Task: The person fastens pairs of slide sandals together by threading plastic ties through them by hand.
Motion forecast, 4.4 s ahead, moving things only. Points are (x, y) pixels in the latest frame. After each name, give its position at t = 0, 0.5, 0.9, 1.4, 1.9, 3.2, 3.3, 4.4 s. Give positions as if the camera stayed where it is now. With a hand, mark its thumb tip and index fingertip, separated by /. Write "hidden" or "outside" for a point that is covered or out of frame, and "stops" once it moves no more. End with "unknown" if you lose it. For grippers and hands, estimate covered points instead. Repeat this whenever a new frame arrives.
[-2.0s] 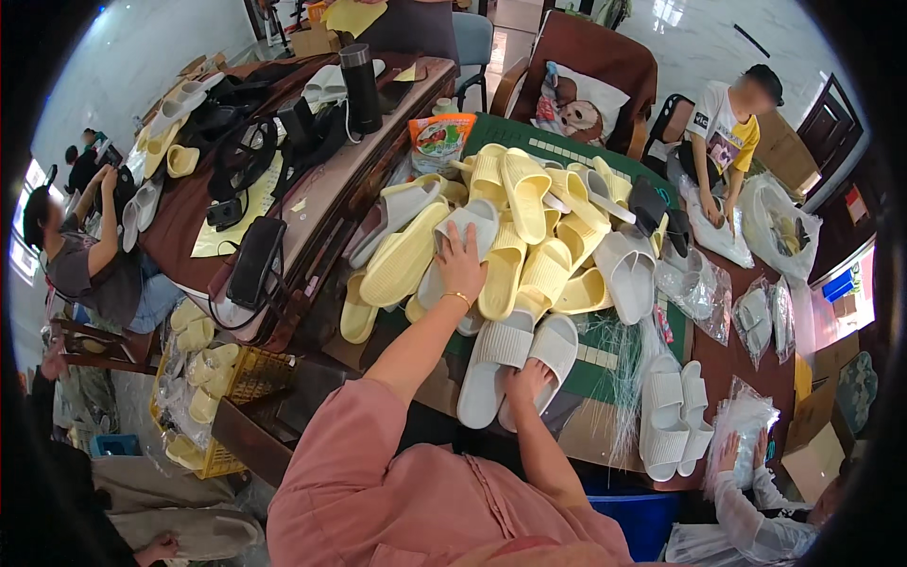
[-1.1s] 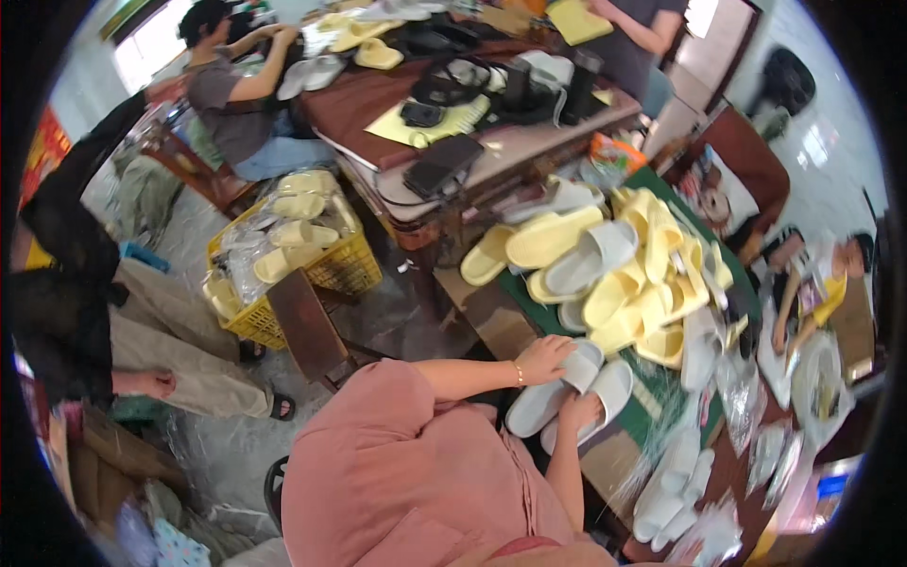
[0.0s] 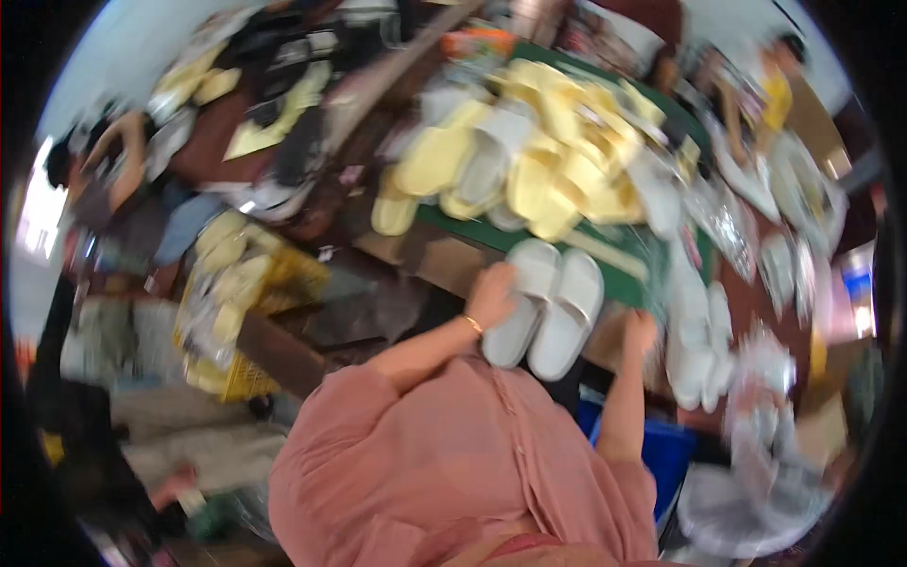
left hand: (512, 298)/(513, 269) (517, 297)/(518, 273) (556, 308)/(558, 300) (566, 313)/(562, 319) (557, 323)/(553, 329) (451, 207)/(432, 183) (445, 204)/(422, 177) (530, 306)/(536, 315)
right hand: (634, 312)/(636, 312) (645, 304)/(644, 309) (612, 307)/(613, 313) (554, 336)/(551, 335) (565, 317)/(558, 313) (590, 299)/(583, 298) (593, 296)/(586, 295) (565, 312)/(557, 310)

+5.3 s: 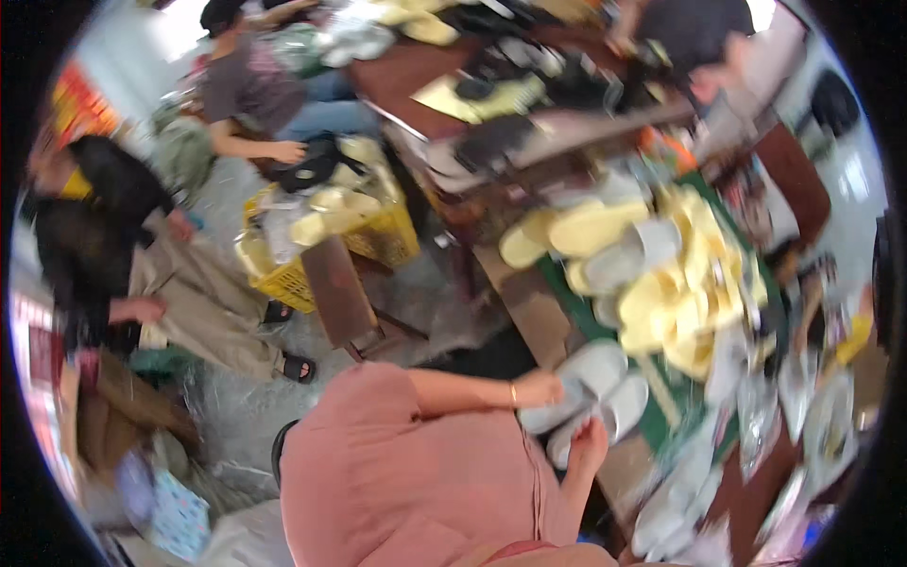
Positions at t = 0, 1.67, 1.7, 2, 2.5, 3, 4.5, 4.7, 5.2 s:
thin clear plastic tie: hidden (583, 407) (584, 407) (609, 390) (566, 411) (579, 397) (619, 381) (620, 378) hidden
left hand: (559, 399)/(552, 399) (574, 388)/(553, 387) (574, 385)/(552, 384) (595, 351)/(588, 346) (555, 385)/(550, 383) (566, 378)/(565, 374) (600, 337)/(597, 333) (597, 338)/(593, 333) (608, 340)/(603, 336)
right hand: (597, 422)/(592, 419) (597, 430)/(598, 423) (597, 432)/(598, 425) (634, 426)/(634, 423) (577, 437)/(581, 435) (585, 419)/(593, 416) (634, 421)/(636, 421) (640, 419)/(640, 418) (575, 429)/(580, 429)

